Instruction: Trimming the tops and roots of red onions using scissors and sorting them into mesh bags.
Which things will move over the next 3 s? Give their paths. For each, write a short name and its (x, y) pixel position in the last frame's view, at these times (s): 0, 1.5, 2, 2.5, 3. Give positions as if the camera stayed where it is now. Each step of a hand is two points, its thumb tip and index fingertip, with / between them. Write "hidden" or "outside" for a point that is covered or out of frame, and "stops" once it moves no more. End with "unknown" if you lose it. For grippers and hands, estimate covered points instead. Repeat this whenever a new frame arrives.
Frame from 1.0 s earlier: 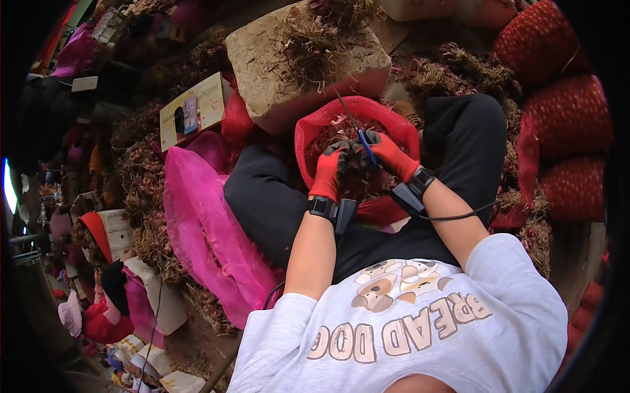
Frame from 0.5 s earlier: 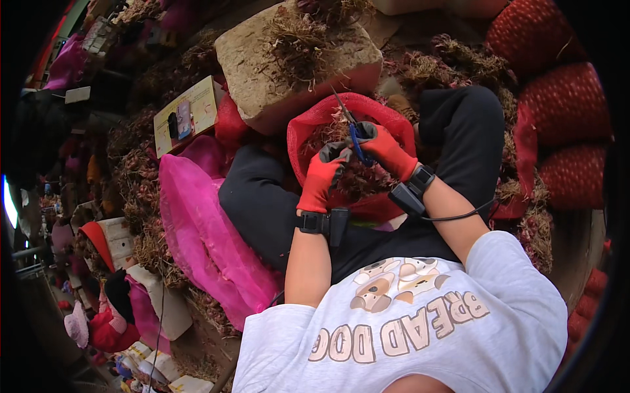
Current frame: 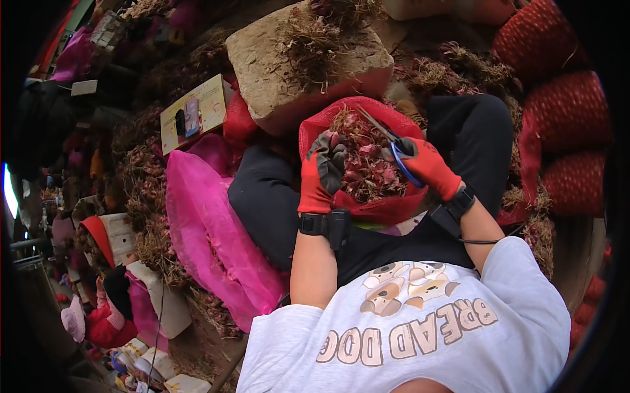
blue-handled scissors: (393, 142) (381, 162) (378, 158) (377, 166) (378, 156)
small red onion: (334, 140) (336, 141) (347, 143) (339, 147) (339, 141)
left hand: (322, 140)/(326, 134) (341, 149)/(330, 129) (352, 153)/(339, 133) (343, 149)/(334, 137) (344, 145)/(340, 131)
right hand: (387, 155)/(391, 151) (379, 177)/(388, 170) (377, 171)/(389, 169) (374, 180)/(385, 179) (376, 171)/(391, 159)

